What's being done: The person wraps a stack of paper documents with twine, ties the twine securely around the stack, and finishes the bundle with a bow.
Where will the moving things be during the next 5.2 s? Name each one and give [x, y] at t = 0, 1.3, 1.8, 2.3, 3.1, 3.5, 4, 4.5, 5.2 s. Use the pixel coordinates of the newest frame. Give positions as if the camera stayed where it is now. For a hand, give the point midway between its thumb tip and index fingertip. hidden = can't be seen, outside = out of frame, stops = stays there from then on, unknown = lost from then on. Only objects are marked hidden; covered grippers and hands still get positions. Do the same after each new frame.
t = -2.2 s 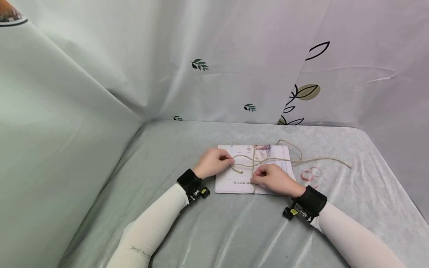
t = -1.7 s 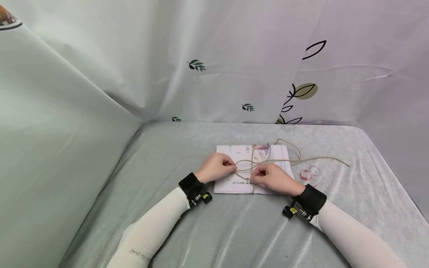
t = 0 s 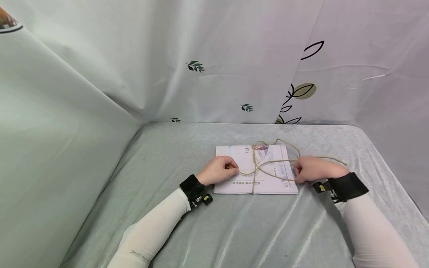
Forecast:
brown jute twine: [256, 165] [254, 165] [252, 160] [251, 157] [249, 157] [254, 160] [254, 159] [250, 159] [245, 161]
left hand: [236, 172] [251, 185] [242, 172] [225, 157] [183, 152] [185, 157] [207, 169] [198, 169] [185, 172]
right hand: [300, 181] [267, 183] [301, 156] [311, 162] [320, 164] [311, 163] [297, 164] [300, 168] [304, 167]

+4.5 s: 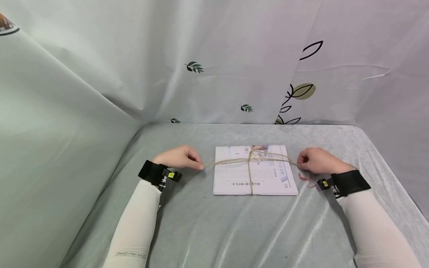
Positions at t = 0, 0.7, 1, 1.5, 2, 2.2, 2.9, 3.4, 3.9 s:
brown jute twine: [249, 160] [245, 161] [246, 162] [251, 164] [253, 165] [254, 166] [261, 162] [261, 162] [258, 169]
left hand: [198, 170] [185, 173] [187, 174] [206, 175] [222, 186] [220, 198] [206, 167] [212, 175] [218, 162]
right hand: [300, 168] [304, 167] [303, 165] [293, 164] [289, 155] [285, 155] [289, 172] [286, 162] [281, 180]

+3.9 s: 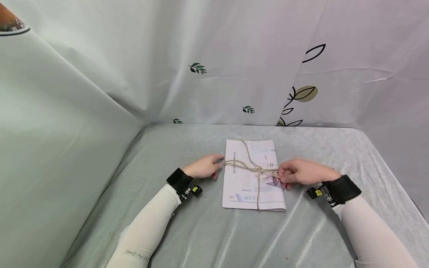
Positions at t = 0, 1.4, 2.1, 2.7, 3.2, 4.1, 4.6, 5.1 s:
brown jute twine: [259, 170] [252, 167] stops
left hand: [220, 163] [209, 166] [224, 171] [212, 169] [208, 168] [204, 167] [205, 162] [212, 149]
right hand: [282, 182] [283, 171] [274, 170] [280, 174] [284, 174] [285, 172] [285, 167] [283, 160]

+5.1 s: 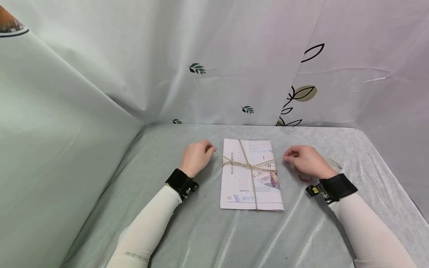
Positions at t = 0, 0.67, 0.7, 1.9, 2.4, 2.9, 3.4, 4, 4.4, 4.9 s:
left hand: [211, 149] [225, 151] [226, 152] [242, 175] [237, 168] [236, 174] [218, 163] [199, 171] [190, 171] [197, 168]
right hand: [283, 159] [282, 150] [282, 149] [256, 170] [257, 171] [258, 170] [269, 163] [287, 166] [294, 166] [294, 163]

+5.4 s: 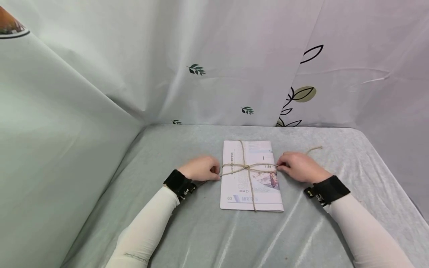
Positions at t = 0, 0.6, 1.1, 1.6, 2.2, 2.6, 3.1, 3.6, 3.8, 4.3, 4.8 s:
left hand: [215, 179] [213, 175] [202, 165] [203, 160] [225, 177] [224, 175] [224, 176] [224, 176] [224, 175] [230, 162] [237, 164]
right hand: [277, 169] [280, 171] [283, 169] [282, 169] [280, 166] [280, 161] [272, 160] [267, 166] [268, 163] [266, 161] [265, 160]

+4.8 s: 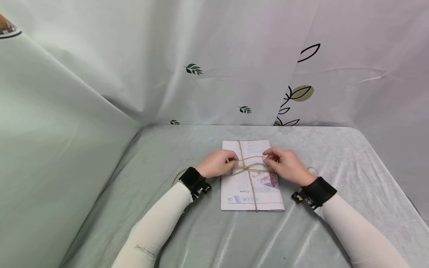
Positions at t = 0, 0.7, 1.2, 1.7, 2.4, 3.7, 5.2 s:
left hand: [234, 164] [204, 166] [200, 186] [207, 189] [213, 174] [220, 168] [219, 168]
right hand: [262, 160] [253, 160] [247, 165] [245, 170] [241, 175] [242, 182] [238, 194]

